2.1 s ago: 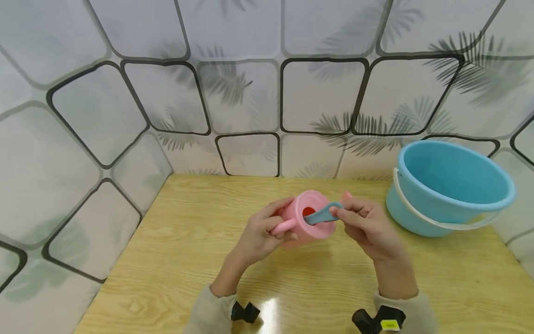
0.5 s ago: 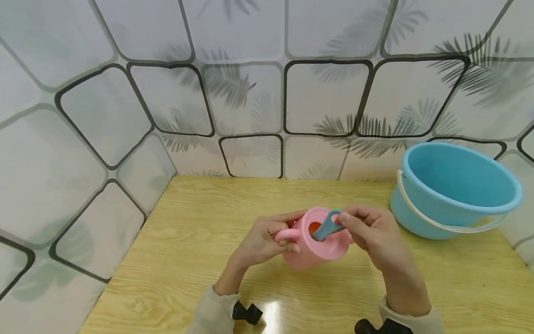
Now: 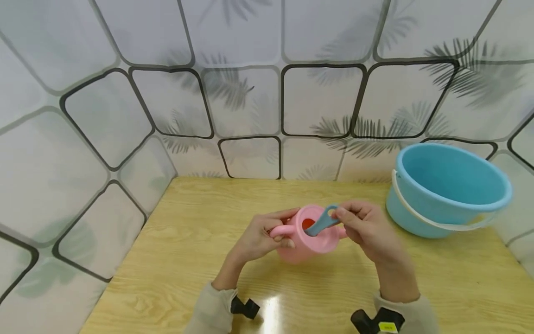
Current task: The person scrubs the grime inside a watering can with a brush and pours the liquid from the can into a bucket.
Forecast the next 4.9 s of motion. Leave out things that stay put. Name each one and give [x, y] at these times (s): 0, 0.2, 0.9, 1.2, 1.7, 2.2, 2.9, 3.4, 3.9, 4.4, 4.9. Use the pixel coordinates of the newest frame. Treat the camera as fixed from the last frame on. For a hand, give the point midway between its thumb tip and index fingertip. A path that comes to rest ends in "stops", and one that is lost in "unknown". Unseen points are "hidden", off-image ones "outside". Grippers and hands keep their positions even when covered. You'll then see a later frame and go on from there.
blue brush: [320, 224] [318, 223] [319, 221] [320, 224] [320, 219] [326, 219] [319, 217] [321, 214] [319, 215] [321, 214] [324, 213]
left hand: [289, 244] [297, 236] [291, 243] [286, 245] [285, 242] [290, 245] [289, 243] stops
right hand: [333, 215] [331, 214] [328, 205] [328, 212] [335, 207] [340, 207] [335, 205] [336, 205] [333, 205] [337, 204] [341, 201]

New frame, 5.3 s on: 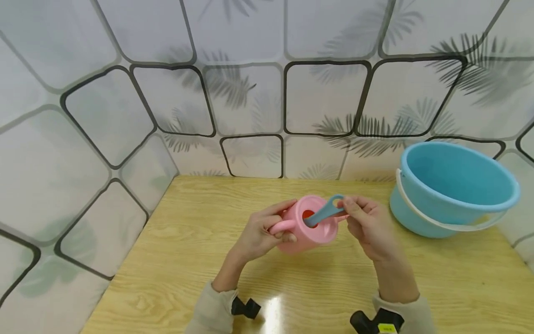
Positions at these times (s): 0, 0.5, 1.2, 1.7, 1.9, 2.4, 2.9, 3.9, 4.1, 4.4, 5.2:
pink watering can: [307, 227] [306, 226] [308, 226] [303, 228] [305, 228] [297, 232] [291, 230] stops
blue brush: [323, 213] [320, 214] [319, 216] [314, 216] [319, 212] [307, 213] [296, 210] [295, 203] [295, 200] [291, 205] [290, 203]
left hand: [289, 241] [289, 240] [288, 240] [293, 224] [289, 233] [289, 217] [280, 211] stops
right hand: [339, 203] [335, 204] [334, 205] [325, 208] [330, 203] [308, 202] [294, 208] [298, 189] [297, 187] stops

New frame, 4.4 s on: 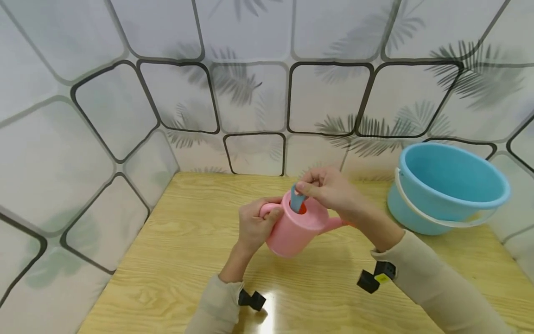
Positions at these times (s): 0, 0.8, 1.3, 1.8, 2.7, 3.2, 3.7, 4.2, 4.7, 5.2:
pink watering can: [297, 225] [297, 225] [298, 225] [295, 220] [287, 216] [290, 219] [293, 220] [290, 217] [291, 218] [292, 226]
blue brush: [297, 200] [297, 198] [303, 194] [304, 192] [294, 192] [293, 197] [297, 194] [299, 188] [295, 191] [292, 194]
right hand: [299, 187] [300, 183] [304, 176] [310, 178] [297, 181] [298, 183] [300, 181] [303, 175] [299, 177] [291, 177]

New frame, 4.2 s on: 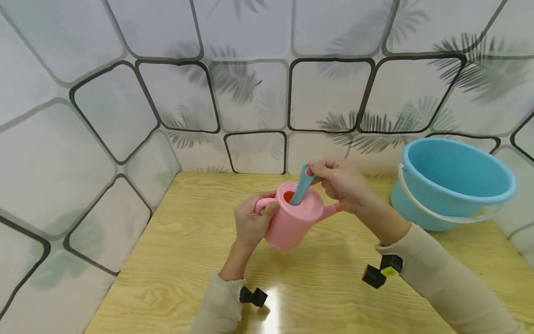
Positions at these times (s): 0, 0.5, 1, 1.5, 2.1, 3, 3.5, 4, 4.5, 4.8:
pink watering can: [294, 216] [294, 217] [295, 225] [297, 227] [297, 226] [293, 222] [292, 221] [287, 220] [287, 206] [284, 202]
blue brush: [302, 186] [298, 189] [295, 193] [297, 191] [293, 187] [291, 187] [287, 189] [279, 185] [291, 173] [291, 174]
left hand: [279, 199] [279, 199] [279, 203] [278, 204] [279, 203] [274, 200] [273, 198] [271, 196] [271, 191] [272, 190]
right hand: [306, 174] [302, 175] [294, 176] [295, 170] [290, 164] [292, 168] [286, 177] [273, 193] [284, 177] [286, 177]

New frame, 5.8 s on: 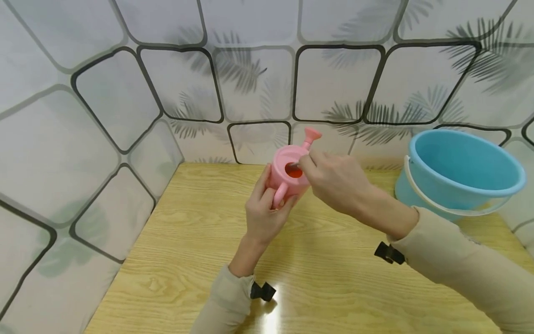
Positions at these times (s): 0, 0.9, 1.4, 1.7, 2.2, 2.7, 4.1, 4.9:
pink watering can: [291, 173] [299, 176] [298, 178] [300, 179] [301, 181] [302, 181] [300, 184] [305, 184]
blue brush: [295, 167] [304, 172] [311, 177] [315, 180] [318, 181] [320, 182] [320, 192] [323, 194]
left hand: [288, 197] [293, 200] [296, 202] [295, 204] [296, 206] stops
right hand: [311, 167] [318, 176] [317, 180] [320, 182] [322, 185] [325, 184] [321, 193] [327, 190]

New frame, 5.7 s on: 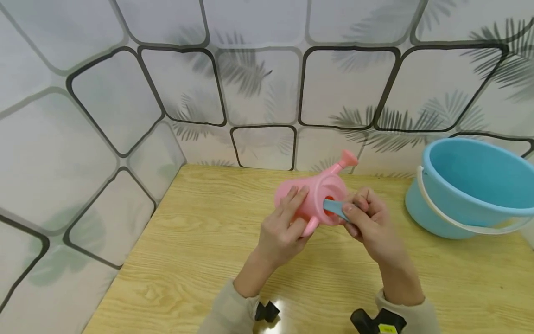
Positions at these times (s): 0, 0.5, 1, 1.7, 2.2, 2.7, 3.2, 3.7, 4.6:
pink watering can: [314, 198] [310, 195] [311, 195] [320, 201] [318, 201] [321, 211] [310, 193] [317, 199] [312, 195]
blue brush: [335, 208] [332, 207] [333, 206] [339, 209] [335, 207] [341, 224] [337, 202] [341, 207] [337, 200]
left hand: [306, 224] [304, 223] [305, 224] [313, 228] [311, 228] [316, 233] [306, 223] [312, 229] [309, 225]
right hand: [354, 209] [356, 211] [355, 211] [358, 211] [350, 215] [350, 226] [363, 208] [356, 212] [355, 210]

